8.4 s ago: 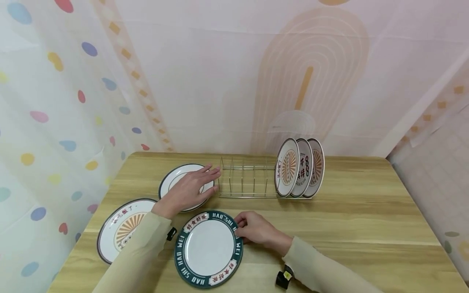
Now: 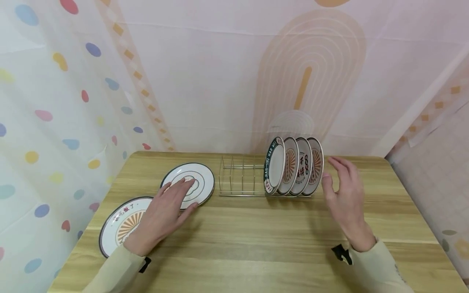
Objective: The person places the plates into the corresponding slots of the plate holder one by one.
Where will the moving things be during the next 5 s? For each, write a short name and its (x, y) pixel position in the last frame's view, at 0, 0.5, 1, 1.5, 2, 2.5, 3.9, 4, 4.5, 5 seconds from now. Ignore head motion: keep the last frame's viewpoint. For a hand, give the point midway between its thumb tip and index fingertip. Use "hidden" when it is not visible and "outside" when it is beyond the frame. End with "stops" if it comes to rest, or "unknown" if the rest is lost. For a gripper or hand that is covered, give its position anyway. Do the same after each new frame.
orange sunburst plate: (130, 226) (130, 226) (130, 226) (130, 226) (133, 228) (134, 221) (154, 206) (162, 204) (197, 190) (218, 176)
left hand: (186, 192) (160, 204) (147, 223) (145, 240) (143, 243) (133, 234) (128, 207) (135, 204) (168, 188) (187, 171)

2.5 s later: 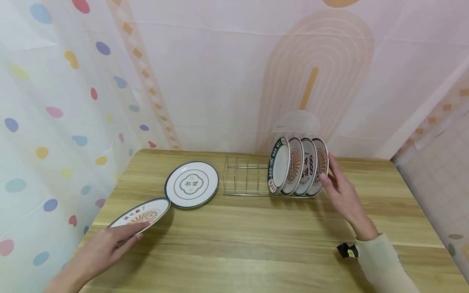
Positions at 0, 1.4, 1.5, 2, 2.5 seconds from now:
orange sunburst plate: (138, 218) (157, 205) (164, 202) (198, 190) (221, 176)
left hand: (137, 230) (132, 205) (139, 201) (171, 187) (190, 171)

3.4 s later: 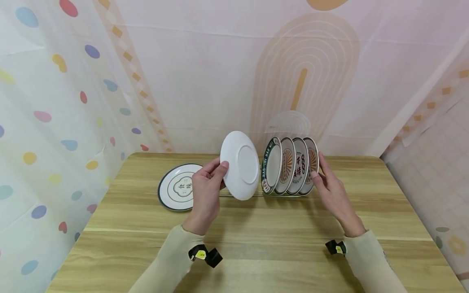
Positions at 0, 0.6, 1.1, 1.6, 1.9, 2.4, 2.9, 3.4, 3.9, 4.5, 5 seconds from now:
orange sunburst plate: (240, 165) (248, 164) (255, 167) (261, 164) stops
left hand: (218, 159) (231, 159) (242, 161) (254, 164) (257, 167) (257, 171) (255, 179) (249, 192) (223, 194) (201, 195) (189, 198)

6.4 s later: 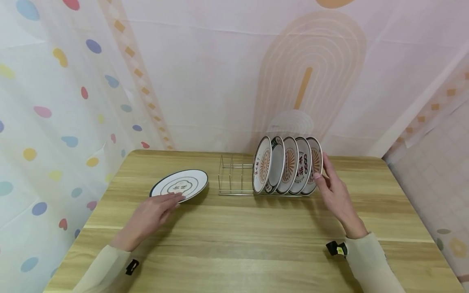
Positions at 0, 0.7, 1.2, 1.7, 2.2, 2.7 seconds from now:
white plate with floral emblem: (180, 186) (180, 189) (179, 185) (188, 177) (205, 170) (218, 163)
left hand: (172, 201) (160, 196) (155, 190) (160, 182) (173, 175) (186, 167)

